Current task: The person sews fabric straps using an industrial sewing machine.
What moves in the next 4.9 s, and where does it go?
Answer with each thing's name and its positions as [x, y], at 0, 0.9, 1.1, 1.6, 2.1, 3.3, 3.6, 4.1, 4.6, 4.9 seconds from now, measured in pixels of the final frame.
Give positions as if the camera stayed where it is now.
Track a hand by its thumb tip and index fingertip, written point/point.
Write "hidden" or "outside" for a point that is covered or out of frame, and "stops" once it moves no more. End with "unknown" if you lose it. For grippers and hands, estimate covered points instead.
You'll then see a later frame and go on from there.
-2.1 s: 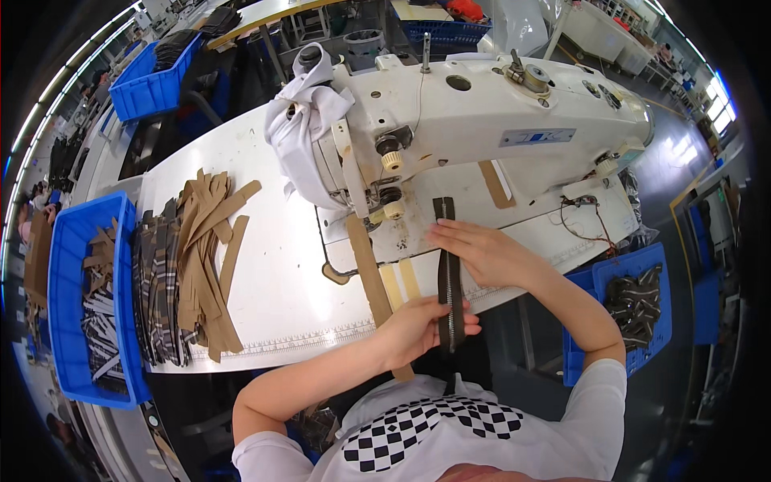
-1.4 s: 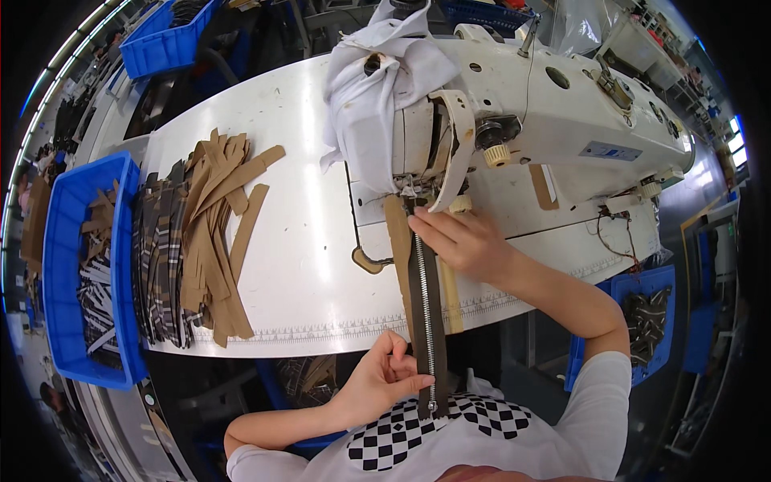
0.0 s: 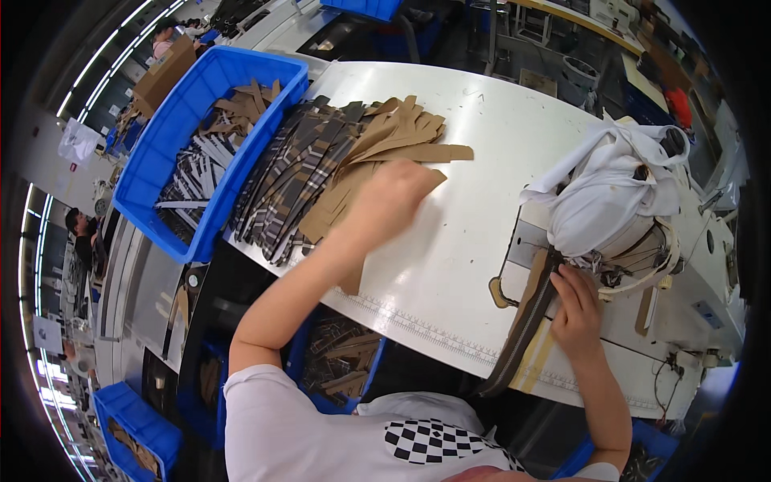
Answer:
tan fabric strip: [524, 304] [524, 304] [524, 304] [524, 304] [524, 304] [524, 304] [524, 304] [524, 304] [502, 346] [502, 345]
dark plaid fabric strip: hidden [486, 330] [499, 330] [504, 328] [502, 326] [506, 325] [512, 325] [505, 326] stops
left hand: [419, 193]/[421, 182] [499, 279]/[536, 270] [513, 278]/[544, 266] [510, 281]/[535, 265] [502, 289]/[536, 266] [506, 275]/[531, 265] [522, 290]/[537, 278] [471, 387]/[465, 386] [485, 380]/[495, 395] [476, 408]/[478, 406]
right hand: [568, 297]/[557, 278] [508, 311]/[514, 308] [534, 303]/[551, 278] [530, 311]/[545, 286] [531, 311]/[544, 289] [553, 299]/[562, 283] [615, 275]/[617, 264] [479, 400]/[488, 391] [495, 404]/[496, 395] [497, 403]/[496, 394]

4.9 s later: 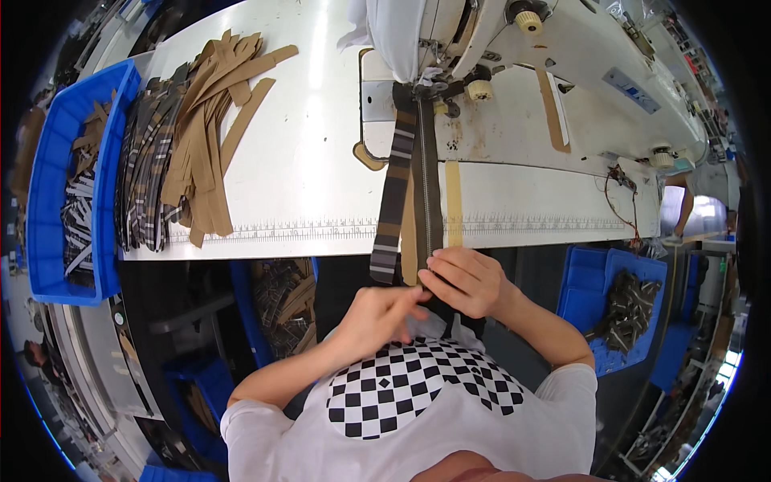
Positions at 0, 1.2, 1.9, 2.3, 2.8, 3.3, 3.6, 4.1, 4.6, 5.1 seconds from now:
dark metal-toothed zipper: [428, 193] [426, 171] [425, 156] [424, 146] hidden hidden hidden hidden hidden [416, 269]
dark plaid fabric strip: [394, 195] [409, 167] [409, 162] [408, 147] hidden hidden hidden hidden hidden [435, 290]
left hand: [418, 295]/[423, 293] [403, 151]/[410, 135] [400, 148]/[408, 133] [396, 151]/[406, 135] [388, 143]/[391, 135] [389, 141]/[400, 129] [387, 143]/[403, 129] [374, 129]/[392, 116] [372, 20]/[376, 14] [405, 231]/[425, 232]
right hand: [438, 280]/[430, 270] [435, 279]/[423, 265] [433, 220]/[426, 204] [437, 182]/[426, 167] [427, 159]/[417, 146] [437, 146]/[420, 133] [441, 148]/[428, 133] [454, 144]/[436, 128] [472, 148]/[456, 143] [392, 211]/[367, 190]

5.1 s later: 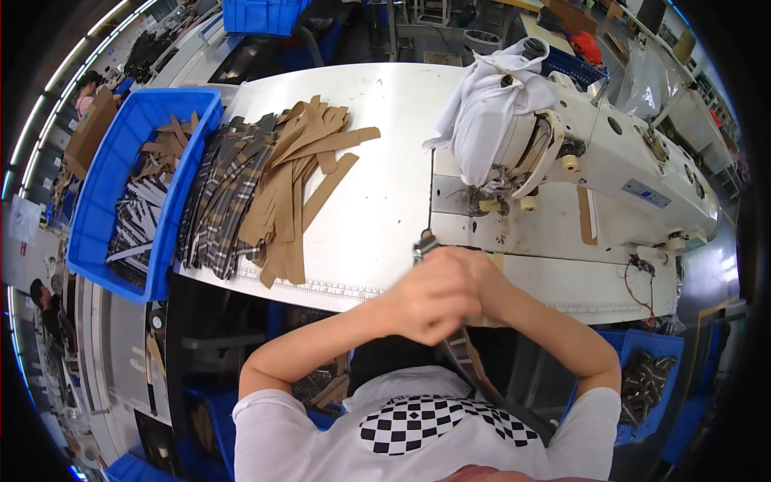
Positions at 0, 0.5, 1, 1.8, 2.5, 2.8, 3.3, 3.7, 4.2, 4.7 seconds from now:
dark metal-toothed zipper: [458, 337] [497, 291] [496, 289] [471, 279] [468, 279] [476, 280] [469, 275] [464, 306] stops
dark plaid fabric strip: [472, 355] [510, 295] [509, 295] [484, 287] [482, 283] [493, 283] [483, 282] [477, 315] stops
tan fabric strip: [320, 195] [419, 275] [456, 286] [465, 255] [461, 242] [470, 214] stops
brown and white plaid fabric strip: hidden hidden hidden hidden hidden hidden [213, 148] [466, 240] [340, 273] [426, 288]
left hand: [457, 306]/[472, 308] [402, 236]/[412, 220] [447, 285]/[460, 254] [454, 247]/[462, 226] [454, 248]/[460, 225] [339, 185]/[342, 178] [215, 175]/[213, 171] [422, 272]/[419, 264] [213, 155]/[215, 148] [405, 239]/[441, 243]
right hand: [443, 288]/[426, 268] [514, 267]/[510, 251] [512, 271]/[503, 246] [489, 255]/[481, 226] [488, 243]/[478, 223] [519, 242]/[497, 219] [483, 251]/[477, 229] [441, 250]/[436, 267] [431, 280]/[416, 268] [441, 266]/[438, 258]

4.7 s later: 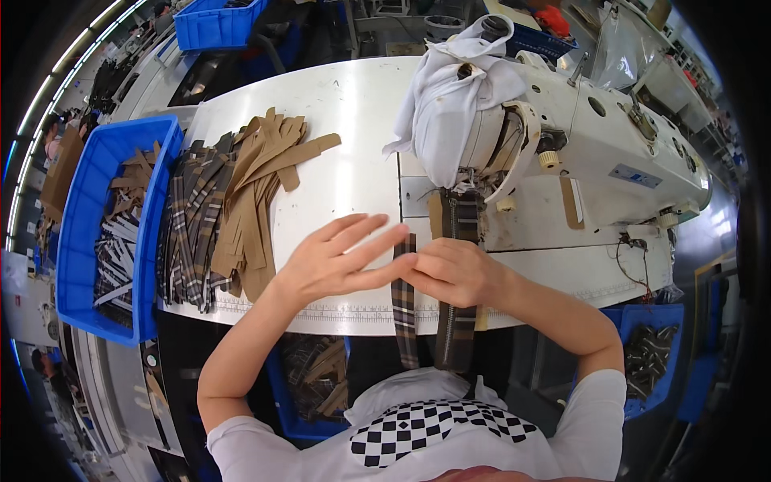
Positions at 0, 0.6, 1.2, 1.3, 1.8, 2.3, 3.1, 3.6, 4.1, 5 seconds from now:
dark metal-toothed zipper: [449, 311] [448, 289] [446, 287] [446, 288] [446, 290] [446, 289] [448, 285] [447, 271] [451, 277] [452, 275]
dark plaid fabric strip: [464, 317] [464, 291] [461, 289] [461, 289] [462, 291] [462, 290] [463, 286] [462, 271] [464, 276] [467, 276]
tan fabric strip: [436, 223] hidden hidden hidden hidden hidden hidden hidden [441, 313] hidden
brown and white plaid fabric strip: [404, 301] [427, 290] [420, 289] [420, 288] [425, 289] [425, 289] [427, 283] [422, 260] [426, 271] [439, 273]
left hand: [374, 252]/[411, 253] [425, 229]/[438, 212] [417, 237]/[436, 212] [414, 243]/[437, 215] [423, 233]/[437, 212] [421, 234]/[435, 212] [418, 233]/[436, 218] [432, 319]/[432, 311] [441, 336]/[456, 348] [428, 351]/[439, 341]
right hand: [417, 275]/[411, 269] [450, 252]/[454, 217] [449, 257]/[454, 217] [450, 257]/[453, 219] [450, 258]/[453, 225] [454, 257]/[455, 225] [458, 244]/[459, 224] [485, 285]/[486, 271] [476, 338]/[468, 331] [460, 356]/[456, 353]

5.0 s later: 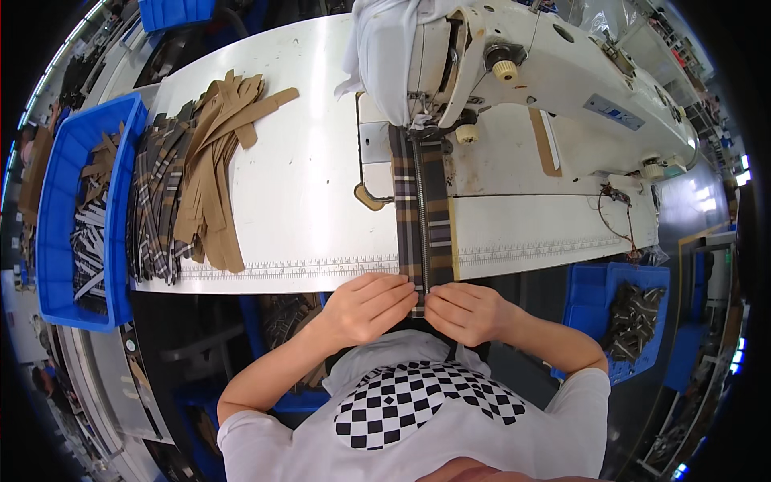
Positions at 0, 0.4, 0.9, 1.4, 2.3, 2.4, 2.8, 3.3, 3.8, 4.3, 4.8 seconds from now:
dark metal-toothed zipper: [423, 223] [423, 222] [421, 201] [420, 188] hidden hidden hidden hidden hidden [249, 89] [160, 295]
tan fabric strip: hidden hidden hidden hidden hidden hidden hidden hidden hidden [249, 58] [148, 277]
dark plaid fabric strip: [438, 223] [438, 222] [437, 201] [435, 195] hidden hidden hidden hidden hidden hidden hidden
tan fabric strip: hidden hidden hidden hidden hidden hidden hidden hidden hidden [224, 75] [144, 312]
brown and white plaid fabric strip: [407, 219] [409, 238] [407, 211] [406, 203] hidden hidden hidden hidden hidden hidden hidden
left hand: [400, 305]/[412, 293] [411, 231]/[413, 215] [405, 191]/[406, 170] [405, 189]/[406, 166] [401, 182]/[398, 174] [398, 179]/[396, 172] [390, 177]/[402, 162] [380, 176]/[395, 161] [374, 89]/[379, 71] [244, 50]/[264, 41] [126, 266]/[141, 246]
right hand: [436, 311]/[432, 307] [436, 313]/[429, 305] [434, 297]/[429, 284] [434, 252]/[426, 239] [427, 195]/[424, 187] [428, 198]/[426, 192] [447, 162]/[439, 155] [438, 169]/[429, 156] [462, 185]/[449, 175] [477, 175]/[463, 173] [480, 166]/[467, 164]

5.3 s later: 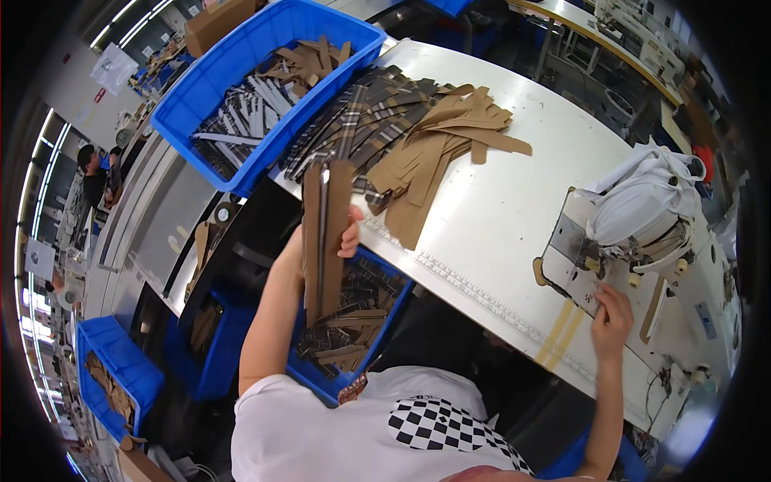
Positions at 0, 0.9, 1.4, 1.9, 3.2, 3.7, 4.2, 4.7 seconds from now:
tan fabric strip: hidden [400, 93] [543, 275] [527, 321] [522, 314] [542, 311] [542, 311] [538, 302]
dark metal-toothed zipper: hidden hidden hidden hidden hidden [610, 346] [570, 360] [545, 314]
left hand: [332, 207]/[350, 213] [401, 72]/[401, 66] [532, 309]/[534, 298] [551, 262]/[555, 254] [551, 261]/[561, 260] [584, 388]/[584, 387] [530, 401]/[536, 396] [552, 281]/[567, 273]
right hand: [605, 301]/[600, 295] [624, 289]/[635, 283] [548, 299]/[560, 278] [549, 296]/[568, 272] outside [600, 355]/[605, 356] [603, 328]/[609, 305] [564, 293]/[567, 272]

